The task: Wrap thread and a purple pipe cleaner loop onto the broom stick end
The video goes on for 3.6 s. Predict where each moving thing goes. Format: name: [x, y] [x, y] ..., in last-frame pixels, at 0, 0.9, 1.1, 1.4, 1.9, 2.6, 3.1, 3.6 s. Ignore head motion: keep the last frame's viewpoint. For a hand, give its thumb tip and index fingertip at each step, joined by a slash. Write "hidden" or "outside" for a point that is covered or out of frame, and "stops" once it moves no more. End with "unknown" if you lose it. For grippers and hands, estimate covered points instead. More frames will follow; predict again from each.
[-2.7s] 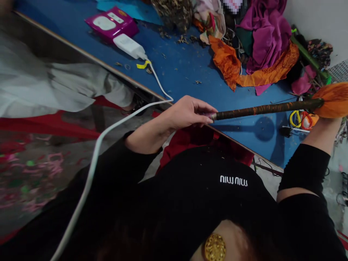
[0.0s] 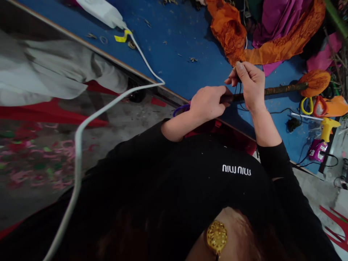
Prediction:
wrapped broom stick with orange head and purple loop: [271, 91] [274, 94] [263, 90] [263, 87] [284, 85] [286, 78] [278, 90] [274, 94]
black thread: [276, 112] [283, 112] [256, 83] [330, 81] [292, 115] [289, 103] [286, 103] [289, 107]
left hand: [226, 104]/[229, 97] [225, 104]/[231, 98] [221, 102]/[227, 94] [210, 99]/[215, 90] [213, 105]/[219, 95] [230, 101]/[233, 94] [231, 107]/[234, 99] [230, 107]/[232, 102]
right hand: [233, 55]/[232, 79] [231, 61]/[236, 77] [279, 67]/[279, 85] outside [313, 75]/[312, 78] [254, 111]/[241, 117] [244, 110]/[237, 121] [253, 111]/[243, 119]

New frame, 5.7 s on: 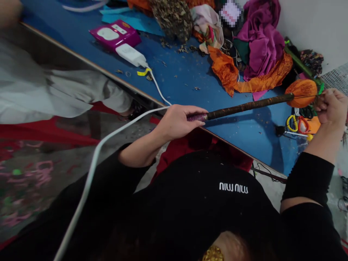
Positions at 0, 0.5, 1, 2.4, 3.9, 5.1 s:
wrapped broom stick with orange head and purple loop: [253, 105] [245, 111] [278, 100] [266, 109] [259, 112] [257, 112]
black thread: [304, 96] [285, 96] [255, 126] [265, 124] [262, 123] [260, 123]
left hand: [203, 122]/[208, 114] [196, 124]/[201, 117] [214, 124]/[220, 114] [225, 124]/[227, 120] [220, 124]/[222, 121] [220, 124]/[219, 124]
right hand: [319, 91]/[325, 98] [338, 71]/[339, 85] [273, 103]/[276, 100] [237, 124]/[230, 134] [231, 110]/[228, 124] [218, 93]/[218, 109]

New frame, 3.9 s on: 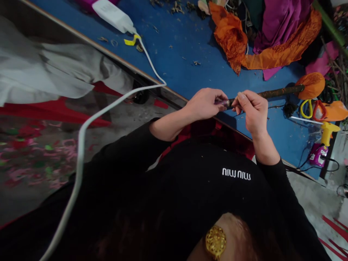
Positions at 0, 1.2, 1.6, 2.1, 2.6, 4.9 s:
wrapped broom stick with orange head and purple loop: [271, 94] [268, 94] [269, 92] [269, 92] [269, 96] [297, 77]
black thread: [275, 107] [272, 107] [271, 105] [271, 105] [276, 104] [288, 97]
left hand: [224, 107]/[227, 104] [225, 108]/[223, 107] [225, 107]/[224, 107] [225, 107]/[223, 105] [223, 109]/[226, 104] [220, 106]/[226, 96]
right hand: [238, 89]/[233, 107] [222, 65]/[222, 89] [226, 71]/[223, 93] [223, 73]/[220, 93] [214, 69]/[217, 83] [303, 77]/[298, 76]

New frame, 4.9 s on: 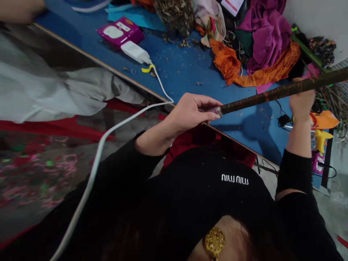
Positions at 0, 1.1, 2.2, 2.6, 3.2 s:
wrapped broom stick with orange head and purple loop: [280, 92] [279, 84] [268, 98] [265, 102] [265, 99]
black thread: [280, 107] [272, 100] [279, 107] stops
left hand: [218, 118]/[223, 109] [232, 117]/[235, 106] unknown
right hand: [291, 90]/[287, 90] [247, 108]/[241, 122] [227, 92]/[228, 106] [219, 80]/[223, 96] [236, 76]/[230, 94]

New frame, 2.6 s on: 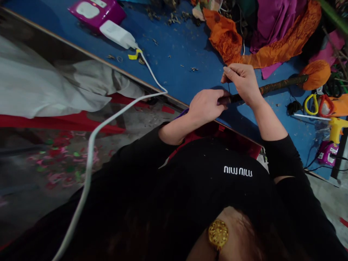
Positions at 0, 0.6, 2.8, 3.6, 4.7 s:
wrapped broom stick with orange head and purple loop: [273, 87] [273, 84] [294, 69] [287, 72] hidden
black thread: [291, 94] [290, 94] hidden [275, 98] [229, 94]
left hand: [225, 106]/[229, 99] [224, 104]/[227, 98] [221, 105]/[227, 94] [233, 108]/[234, 91] unknown
right hand: [217, 62]/[223, 82] [236, 55]/[231, 79] unknown

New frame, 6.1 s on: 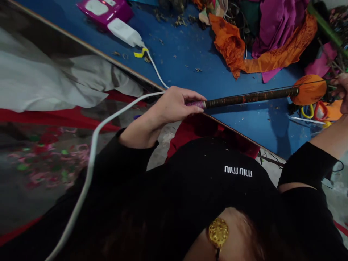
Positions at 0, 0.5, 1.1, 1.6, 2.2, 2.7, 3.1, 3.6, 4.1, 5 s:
wrapped broom stick with orange head and purple loop: [256, 96] [285, 91] [285, 76] [277, 90] [273, 93] [273, 92] [271, 90] [273, 91] [270, 92] hidden
black thread: [299, 85] [292, 91] [277, 103] [269, 109] [277, 108] [276, 107] [281, 107] [278, 109] [273, 105] [275, 105]
left hand: [203, 110]/[206, 104] [212, 113]/[217, 105] [227, 105]/[232, 98] [227, 108]/[232, 99] [227, 108]/[231, 103] [227, 107]/[230, 103] [228, 105]/[231, 103] [228, 106]/[230, 104] [226, 106]/[225, 106] unknown

